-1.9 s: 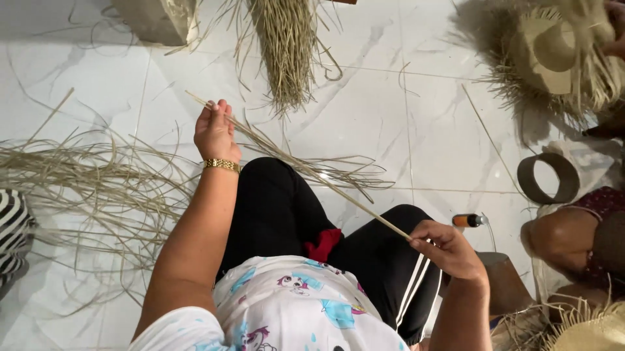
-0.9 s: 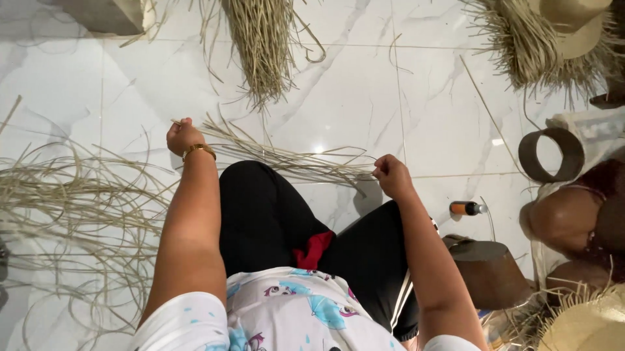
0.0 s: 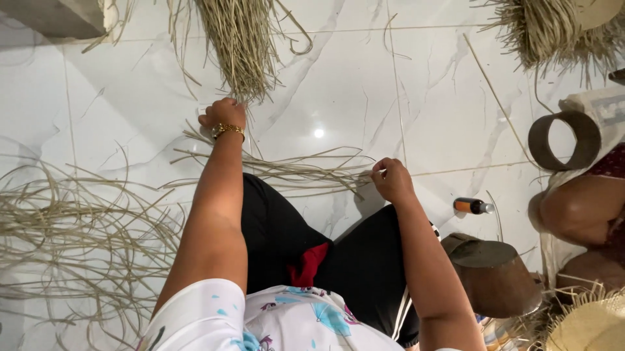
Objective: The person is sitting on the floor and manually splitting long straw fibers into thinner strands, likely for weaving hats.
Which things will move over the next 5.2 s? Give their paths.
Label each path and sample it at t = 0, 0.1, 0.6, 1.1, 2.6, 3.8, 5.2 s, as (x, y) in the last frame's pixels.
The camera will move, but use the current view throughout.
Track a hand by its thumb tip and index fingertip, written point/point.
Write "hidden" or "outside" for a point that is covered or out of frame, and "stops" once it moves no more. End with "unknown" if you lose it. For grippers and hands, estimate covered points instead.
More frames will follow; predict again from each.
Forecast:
long straw strand: hidden hidden (242, 101) (262, 179) (388, 200) (379, 222) (278, 198)
left hand: (239, 105)/(238, 104) (240, 102)/(241, 100) (261, 131)/(258, 133) (326, 221)/(329, 221) (286, 167)/(288, 171) (292, 172)/(292, 169) (203, 147)/(188, 140)
right hand: (373, 176)/(375, 174) (374, 174)/(375, 173) (366, 177)/(369, 175) (334, 217)/(332, 217) (605, 255)/(624, 247) (496, 219)/(502, 217) (388, 262)/(382, 264)

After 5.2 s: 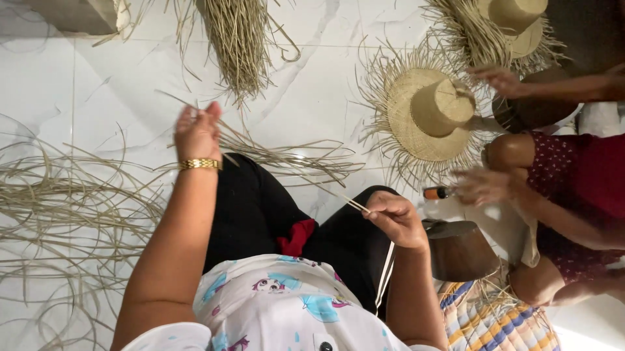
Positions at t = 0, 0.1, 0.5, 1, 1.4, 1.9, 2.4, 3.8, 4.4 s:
long straw strand: (269, 158) (262, 159) (254, 160) (273, 172) (260, 150) hidden hidden hidden hidden
long straw strand: hidden hidden hidden hidden hidden hidden hidden (332, 138) (333, 158)
left hand: (198, 110)/(183, 106) (172, 106)/(151, 111) (166, 106)/(164, 101) (156, 104)/(158, 99) (142, 113)/(140, 108) (170, 105)/(155, 98) (231, 95)/(226, 99) (314, 130)/(314, 129) (320, 163)/(319, 168)
right hand: (371, 216)/(365, 217) (374, 218)/(369, 219) (381, 220)/(377, 222) (382, 215)/(379, 213) (379, 169)/(374, 172) (352, 163)/(352, 155) (359, 154)/(359, 154) (420, 214)/(408, 219) (342, 166)/(341, 157)

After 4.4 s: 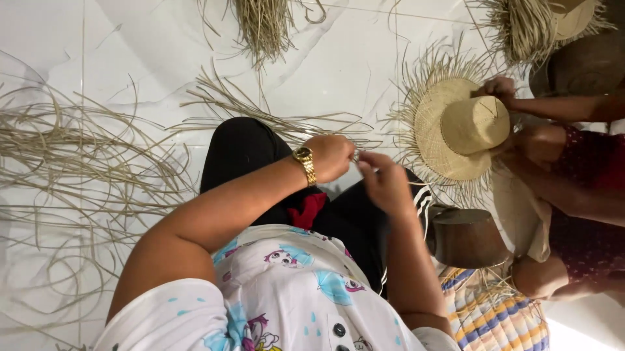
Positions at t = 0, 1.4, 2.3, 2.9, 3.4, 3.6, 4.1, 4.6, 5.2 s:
long straw strand: (355, 158) (337, 143) (339, 145) (346, 156) (253, 89) (215, 62) outside (131, 31) (131, 31)
left hand: (341, 161)/(340, 167) (333, 129)/(332, 134) (325, 131)/(336, 143) (347, 149)/(346, 152) (269, 46)/(240, 1) unknown
right hand: (365, 168)/(365, 157) (342, 163)/(339, 164) (348, 155)/(341, 155) (342, 159)/(335, 165) (333, 173)/(339, 147) (337, 174)/(333, 162) (341, 177)/(335, 169) (340, 172)/(337, 181) (340, 170)/(336, 177)

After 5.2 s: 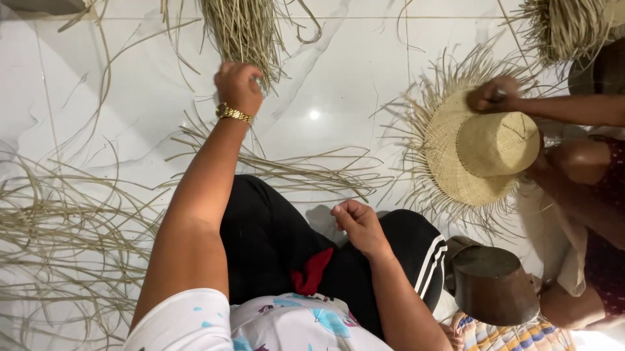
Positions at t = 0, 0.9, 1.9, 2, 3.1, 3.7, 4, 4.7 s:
long straw strand: hidden hidden hidden hidden (315, 148) (350, 247) (374, 227) (385, 249)
left hand: (247, 78)/(256, 75) (246, 74)/(251, 73) (237, 63)/(233, 68) (247, 57)/(255, 58) (324, 196)/(319, 196) (335, 247)/(338, 246) (292, 208)/(296, 207) (347, 257)/(322, 255)
right hand: (336, 210)/(333, 217) (337, 210)/(334, 216) (337, 212)/(334, 217) (336, 212)/(334, 217) (338, 201)/(334, 194) (399, 256)/(389, 265) (532, 274)/(526, 270) (361, 227)/(360, 218)

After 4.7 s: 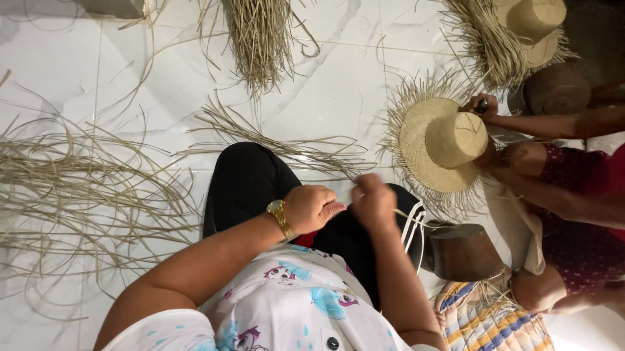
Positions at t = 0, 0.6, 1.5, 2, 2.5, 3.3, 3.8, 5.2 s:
long straw strand: (376, 207) (344, 202) (315, 182) (224, 139) (286, 117) (272, 184) (302, 183) (338, 238)
left hand: (343, 206)/(321, 209) (340, 207)/(322, 214) (262, 184)/(243, 201) (236, 62)/(247, 61) (287, 140)/(295, 137) (322, 190)/(317, 190) (249, 131)/(250, 130) (247, 105)/(249, 102)
right hand: (355, 192)/(354, 185) (344, 201)/(344, 198) (453, 187)/(450, 188) (405, 242)/(390, 243) (364, 246)/(347, 237) (329, 191)/(330, 194) (355, 229)/(355, 237) (487, 206)/(483, 205)

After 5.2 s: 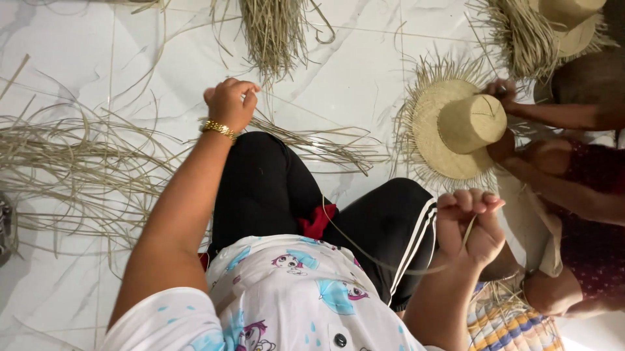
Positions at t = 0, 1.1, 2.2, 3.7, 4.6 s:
long straw strand: (342, 232) (287, 134) (280, 139) hidden hidden
left hand: (252, 94)/(254, 91) (216, 73)/(202, 72) (189, 103)/(172, 106) (263, 25)/(243, 40) (271, 33)/(267, 38)
right hand: (498, 203)/(494, 202) (375, 204)/(369, 207) (371, 153)/(372, 145) (379, 115)/(385, 134) (379, 113)/(386, 132)

